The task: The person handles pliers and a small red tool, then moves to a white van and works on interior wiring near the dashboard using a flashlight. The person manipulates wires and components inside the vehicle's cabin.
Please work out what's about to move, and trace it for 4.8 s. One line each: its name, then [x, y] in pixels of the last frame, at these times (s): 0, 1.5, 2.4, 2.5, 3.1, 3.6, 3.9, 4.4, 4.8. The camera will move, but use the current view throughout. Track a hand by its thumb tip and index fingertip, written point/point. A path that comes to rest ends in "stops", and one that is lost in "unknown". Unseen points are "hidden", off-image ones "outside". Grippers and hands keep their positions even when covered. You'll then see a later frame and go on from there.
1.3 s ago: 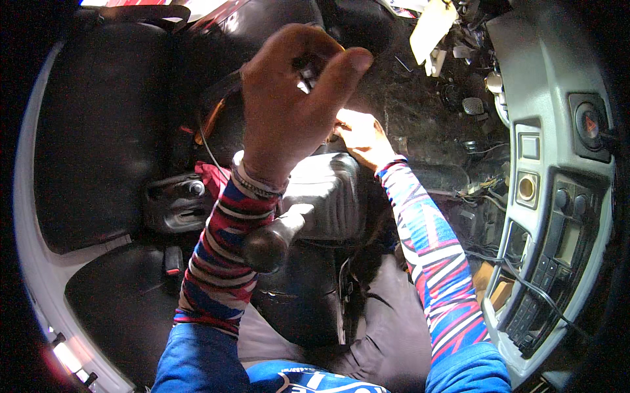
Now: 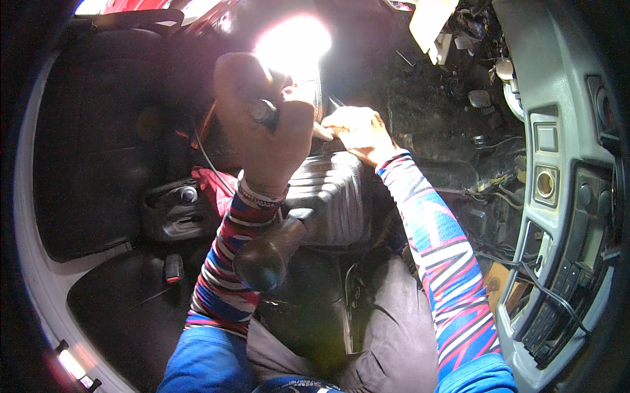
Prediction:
dark-handled screwdriver: [281, 116] [355, 129] [303, 114] [294, 105] [272, 95] [297, 105] [305, 114] [286, 110] [303, 106]
left hand: [300, 90]/[272, 71] [279, 130]/[333, 118] [338, 135]/[327, 105] [320, 146]/[302, 110] [279, 114]/[277, 96] [295, 142]/[303, 100] [285, 125]/[290, 106] [317, 50]/[319, 94] [329, 80]/[329, 96]
right hand: [330, 128]/[326, 122] [354, 117]/[350, 107] [275, 123]/[286, 97] [259, 131]/[278, 97] [262, 119]/[276, 83] [264, 117]/[283, 103] [270, 124]/[298, 127] [266, 130]/[283, 94] [278, 120]/[288, 86]

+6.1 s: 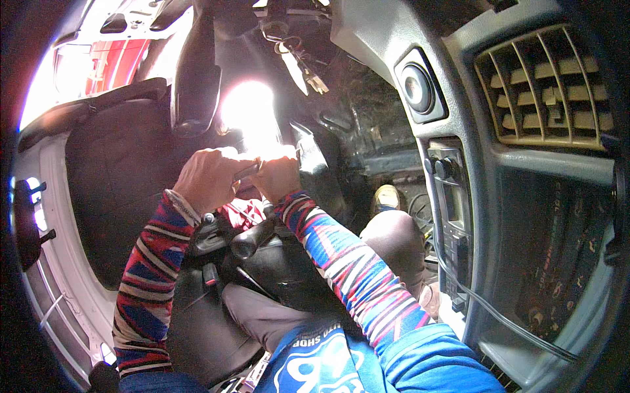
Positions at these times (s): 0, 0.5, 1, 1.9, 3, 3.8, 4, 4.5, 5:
dark-handled screwdriver: [247, 171] [238, 170] [241, 179] [241, 158] [248, 168] [237, 174] [237, 169] [246, 175] [257, 175]
left hand: [238, 178]/[250, 164] [255, 185]/[251, 163] [233, 176]/[238, 183] [237, 179]/[243, 171] [235, 173]/[240, 158] [232, 174]/[233, 181] [242, 180]/[240, 170] [236, 168]/[243, 181] [234, 184]/[236, 187]
right hand: [249, 171]/[260, 167] [247, 164]/[247, 161] [240, 180]/[240, 162] [247, 171]/[250, 147] [241, 170]/[247, 161] [237, 179]/[236, 158] [240, 176]/[239, 156] [256, 180]/[248, 155] [279, 166]/[279, 159]

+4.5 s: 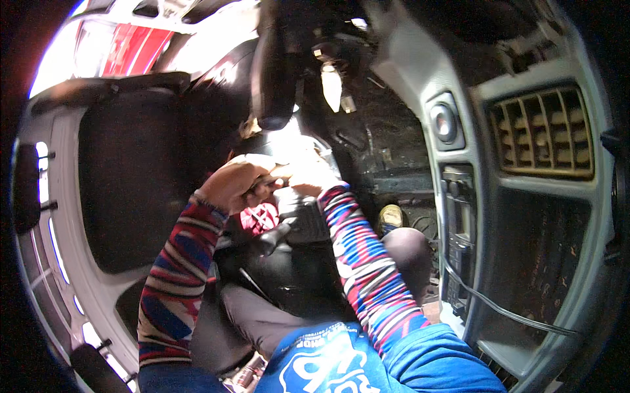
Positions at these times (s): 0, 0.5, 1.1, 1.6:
left hand: [271, 166]/[276, 179] [267, 180]/[268, 184] [266, 187]/[278, 172] [277, 215]/[276, 183]
right hand: [282, 180]/[277, 157] [302, 172]/[302, 165] stops

